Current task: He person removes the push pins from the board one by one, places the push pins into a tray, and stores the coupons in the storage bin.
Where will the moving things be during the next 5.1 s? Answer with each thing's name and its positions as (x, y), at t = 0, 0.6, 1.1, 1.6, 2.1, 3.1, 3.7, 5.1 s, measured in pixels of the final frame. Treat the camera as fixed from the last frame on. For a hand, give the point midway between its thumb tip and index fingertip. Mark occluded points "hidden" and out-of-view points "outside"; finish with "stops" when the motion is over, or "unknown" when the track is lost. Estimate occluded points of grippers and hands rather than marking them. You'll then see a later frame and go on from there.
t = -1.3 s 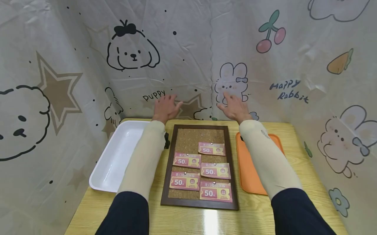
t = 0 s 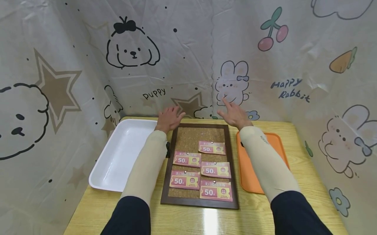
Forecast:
left hand: (182, 110) (184, 113) (186, 117) (188, 121) (188, 124) (189, 128) (190, 131) (197, 138)
right hand: (219, 105) (218, 109) (218, 112) (217, 115) (216, 118) (216, 124) (215, 127) (212, 138)

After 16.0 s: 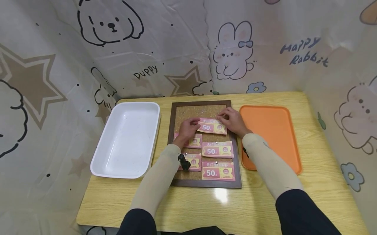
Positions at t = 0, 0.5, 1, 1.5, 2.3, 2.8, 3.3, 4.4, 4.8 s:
pink and yellow coupon: (212, 126) (208, 121) (205, 117) (203, 114) (198, 111) (193, 111) (189, 109) (169, 106) (164, 107)
small metal push pin: (217, 117) (218, 113) (222, 109) (225, 108) (230, 110) (235, 111) (239, 113) (246, 116) (247, 118)
left hand: (199, 122) (195, 119) (191, 114) (189, 111) (184, 110) (180, 110) (175, 108) (157, 108) (152, 109)
right hand: (217, 117) (218, 113) (222, 110) (225, 109) (230, 110) (235, 112) (238, 113) (246, 117) (247, 118)

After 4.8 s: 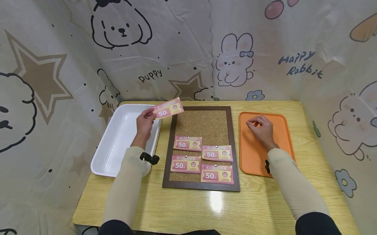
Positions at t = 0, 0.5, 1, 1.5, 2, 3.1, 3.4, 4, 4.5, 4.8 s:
pink and yellow coupon: (167, 109) (161, 109) (154, 111) (150, 113) (147, 117) (144, 123) (144, 125) stops
small metal push pin: (247, 123) (248, 123) (249, 125) (250, 126) (251, 126) (252, 127) stops
left hand: (155, 111) (149, 112) (144, 115) (140, 118) (138, 122) (136, 128) (137, 129) stops
right hand: (246, 122) (247, 124) (248, 125) (249, 126) (250, 126) (251, 127) (251, 127) stops

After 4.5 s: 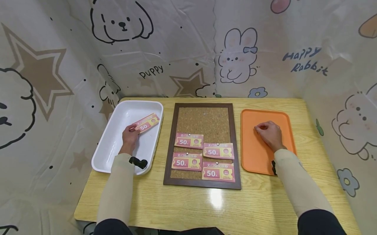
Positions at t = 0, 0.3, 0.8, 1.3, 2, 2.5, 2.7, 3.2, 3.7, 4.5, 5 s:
left hand: (138, 128) (139, 128) (138, 130) (133, 131) (129, 122) (130, 111) (132, 106) (142, 103) (151, 102) unknown
right hand: (254, 127) (254, 128) (254, 128) (254, 128) (254, 126) (256, 121) (256, 118) (251, 116) (247, 112) (239, 113) (233, 114)

